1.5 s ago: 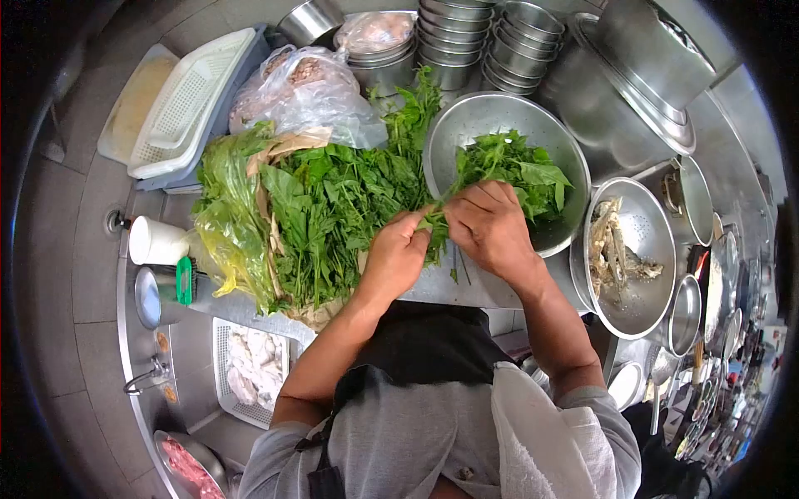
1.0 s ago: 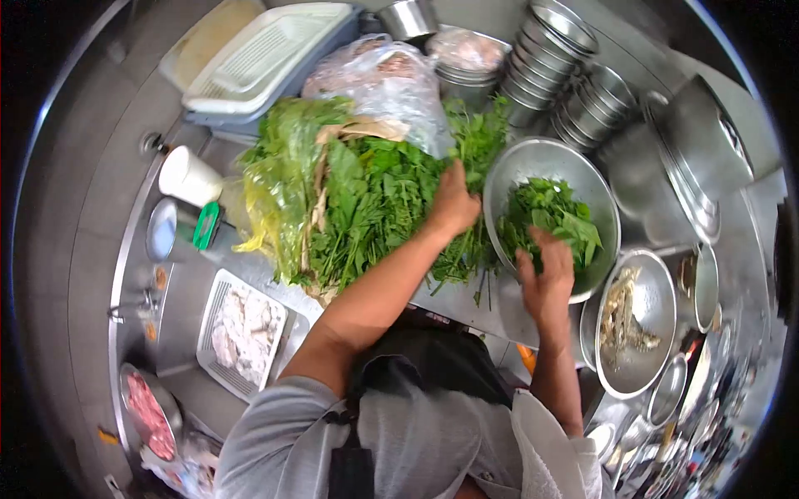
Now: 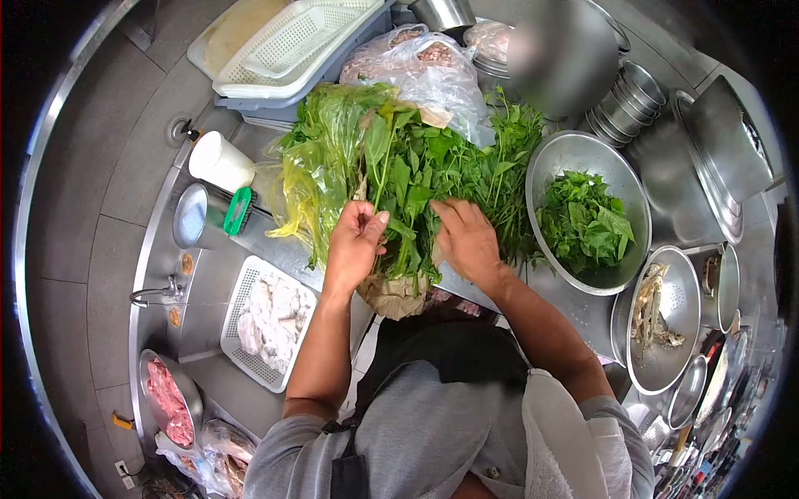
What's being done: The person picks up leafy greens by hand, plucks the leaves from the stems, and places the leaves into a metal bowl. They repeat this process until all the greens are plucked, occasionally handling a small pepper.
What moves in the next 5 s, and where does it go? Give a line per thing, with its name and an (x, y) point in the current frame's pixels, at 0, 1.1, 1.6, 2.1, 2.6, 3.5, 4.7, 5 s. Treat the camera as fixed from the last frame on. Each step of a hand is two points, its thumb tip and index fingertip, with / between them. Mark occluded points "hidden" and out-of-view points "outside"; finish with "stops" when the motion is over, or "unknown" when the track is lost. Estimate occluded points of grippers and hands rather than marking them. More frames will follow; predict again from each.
leafy green stem: (381, 168) (461, 135) (518, 150) (506, 145) (505, 152) (555, 179) (507, 174) (507, 183)
left hand: (385, 214)/(376, 216) (460, 184)/(455, 185) (504, 208)/(497, 200) (498, 198)/(493, 193) (496, 196)/(492, 193) (526, 226)/(523, 216) (474, 214)/(476, 209) (482, 223)/(486, 223)
right hand: (438, 231)/(433, 208) (553, 207)/(555, 186) (505, 269)/(507, 258) (599, 235)/(604, 219) (593, 219)/(597, 206) (578, 230)/(578, 226) (648, 182)/(654, 170) (576, 212)/(579, 193)

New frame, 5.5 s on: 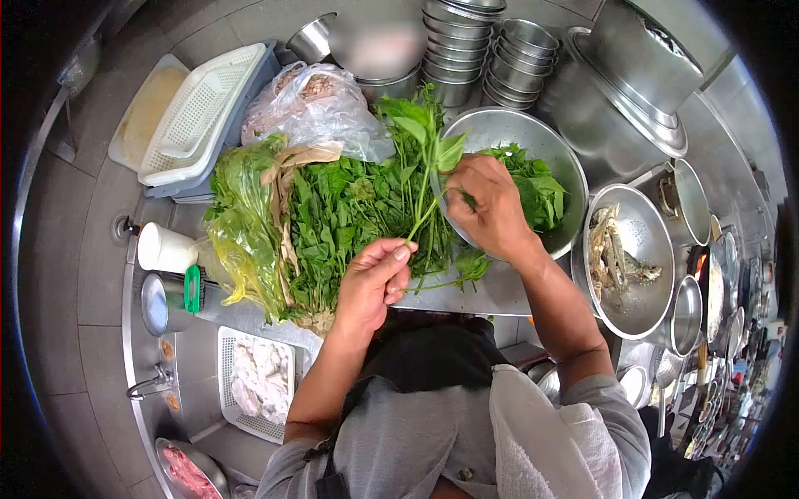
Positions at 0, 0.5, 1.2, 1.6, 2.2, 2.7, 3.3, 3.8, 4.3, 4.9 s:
leafy green stem: (422, 200) (446, 204) (452, 216) (445, 220) (447, 217) (403, 207) hidden hidden hidden hidden
leafy green stem: hidden hidden hidden hidden hidden hidden hidden (320, 237) (309, 255) (311, 187)
left hand: (402, 249)/(411, 245) (424, 246)/(434, 246) (422, 261)/(431, 262) (411, 259)/(413, 254) (408, 262)/(410, 258) (388, 253)/(390, 244) (412, 248)/(404, 231) (331, 268)/(324, 272) (294, 317)/(289, 325) (319, 255)/(324, 247)
right hand: (457, 195)/(455, 188) (530, 181)/(531, 159) (483, 191)/(482, 184) (497, 194)/(485, 182) (510, 186)/(501, 170) (529, 172)/(530, 154) (369, 212)/(359, 199) (376, 224)/(367, 210) (347, 231)/(345, 205) (368, 202)/(366, 188)

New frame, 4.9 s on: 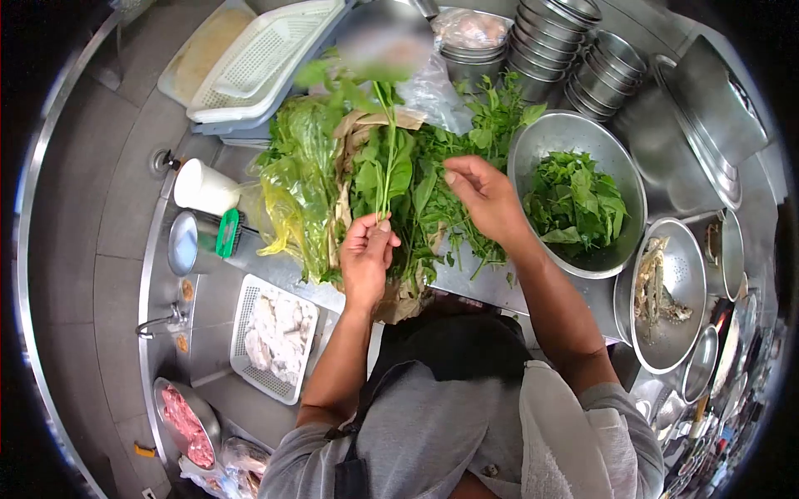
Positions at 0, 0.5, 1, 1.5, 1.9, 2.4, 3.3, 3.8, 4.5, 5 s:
leafy green stem: (388, 150) (485, 130) (524, 125) (539, 146) (545, 148) (556, 151) (540, 167) (537, 174) (529, 175) (522, 188)
left hand: (384, 221)/(390, 215) (457, 213)/(464, 213) (504, 217)/(502, 214) (515, 218)/(505, 212) (514, 217)/(513, 217) (518, 220)/(516, 217) (489, 248)/(488, 247) (498, 252)/(496, 252) (488, 257)/(493, 259) (480, 262)/(487, 267)
right hand: (448, 178)/(446, 163) (478, 199)/(475, 183) (515, 230)/(515, 216) (572, 208)/(575, 194) (542, 224)/(538, 219) (572, 193)/(580, 174) (619, 163)/(620, 153) (600, 179)/(605, 166) (605, 173)/(611, 158) (638, 172)/(637, 165)

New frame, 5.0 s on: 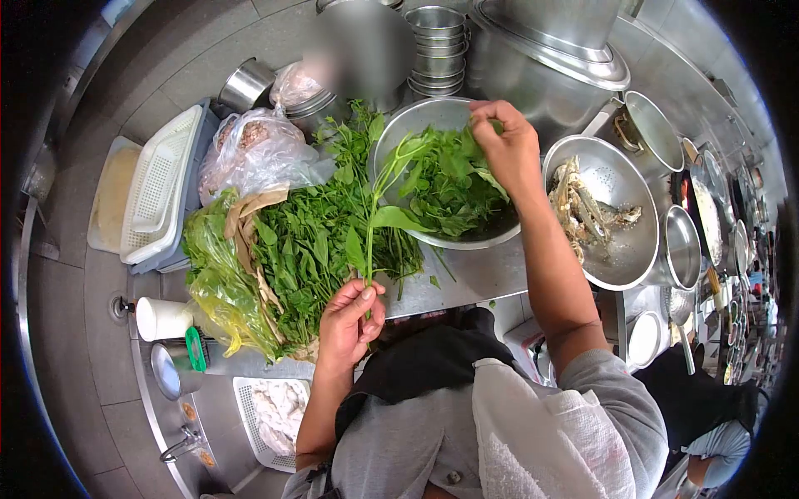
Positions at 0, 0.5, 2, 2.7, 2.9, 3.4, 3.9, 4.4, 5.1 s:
leafy green stem: (373, 206) (378, 210) (368, 205) (380, 207) (370, 208) (371, 206) (375, 209) (381, 207) (386, 219)
left hand: (367, 288)/(378, 288) (368, 291)/(383, 294) (367, 285)/(385, 291) (372, 292)/(390, 298) (365, 292)/(382, 298) (362, 295)/(382, 302) (363, 295)/(383, 302) (370, 293)/(389, 300) (365, 290)/(366, 284)
right hand: (475, 122)/(473, 117) (442, 149)/(439, 135) (462, 164)/(459, 149) (435, 145)/(431, 137) (487, 128)/(482, 121) (445, 137)/(436, 122) (455, 129)/(454, 121) (447, 136)/(439, 111) (453, 146)/(439, 124)

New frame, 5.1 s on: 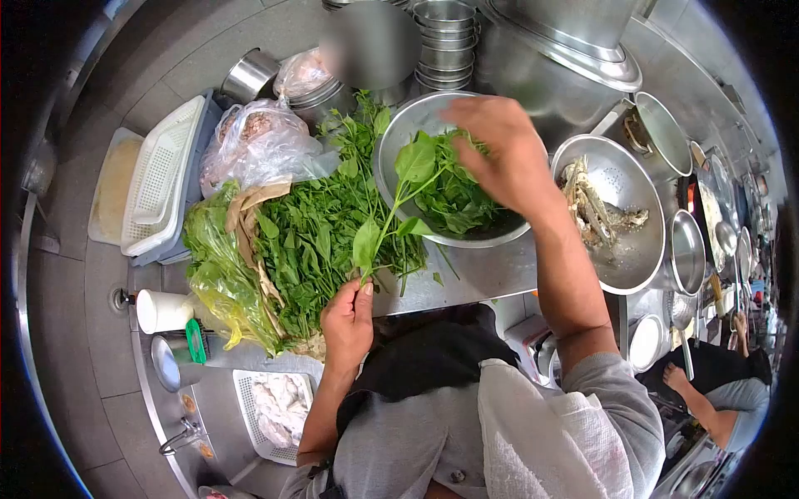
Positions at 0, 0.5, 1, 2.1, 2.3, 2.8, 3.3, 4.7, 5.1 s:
leafy green stem: (391, 215) (360, 212) hidden hidden hidden hidden hidden hidden hidden
leafy green stem: hidden hidden hidden (238, 260) (214, 241) (289, 207) (272, 192) (374, 150) (377, 141)
left hand: (368, 287)/(369, 281) (358, 286)/(359, 279) (359, 246)/(345, 226) (261, 312)/(255, 314) (245, 303)/(241, 304) (302, 262)/(315, 250) (317, 257)/(320, 243) (388, 231)/(394, 231) (383, 235)/(379, 233)
right hand: (461, 143)/(448, 119) (466, 144)/(460, 131) (410, 249)/(393, 235) (335, 283)/(326, 269) (351, 302)/(337, 290) (339, 229)/(337, 226) (472, 149)/(476, 134) (443, 182)/(438, 174) (408, 193)/(397, 182)

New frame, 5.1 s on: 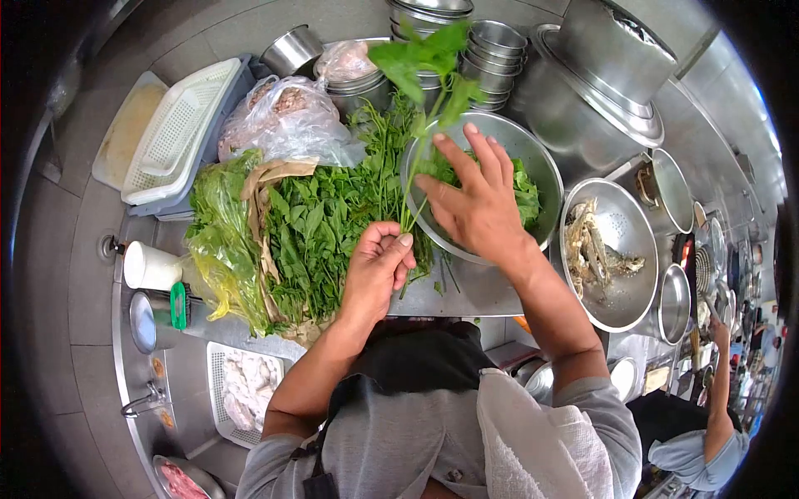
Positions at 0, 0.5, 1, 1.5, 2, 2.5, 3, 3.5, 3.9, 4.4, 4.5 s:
leafy green stem: (421, 143) (411, 164) (414, 171) (413, 176) (426, 181) (422, 204) (411, 196) (411, 204) (432, 213) (424, 206) (425, 210)
left hand: (407, 235)/(402, 232) (395, 246)/(392, 245) (400, 253)/(398, 251) (389, 251)/(385, 250) (387, 255)/(382, 252) (377, 260)/(367, 253) (372, 263)/(365, 257) (364, 265)/(355, 260) (382, 269)/(374, 263) (386, 270)/(383, 269) (389, 270)/(386, 269)
right hand: (443, 199)/(436, 187) (485, 187)/(486, 178) (454, 216)/(453, 208) (485, 169)/(484, 152) (508, 162)/(509, 148) (463, 195)/(459, 182) (532, 146)/(532, 126) (482, 165)/(475, 153) (490, 167)/(476, 161) (521, 162)/(523, 134) (508, 160)/(511, 127)

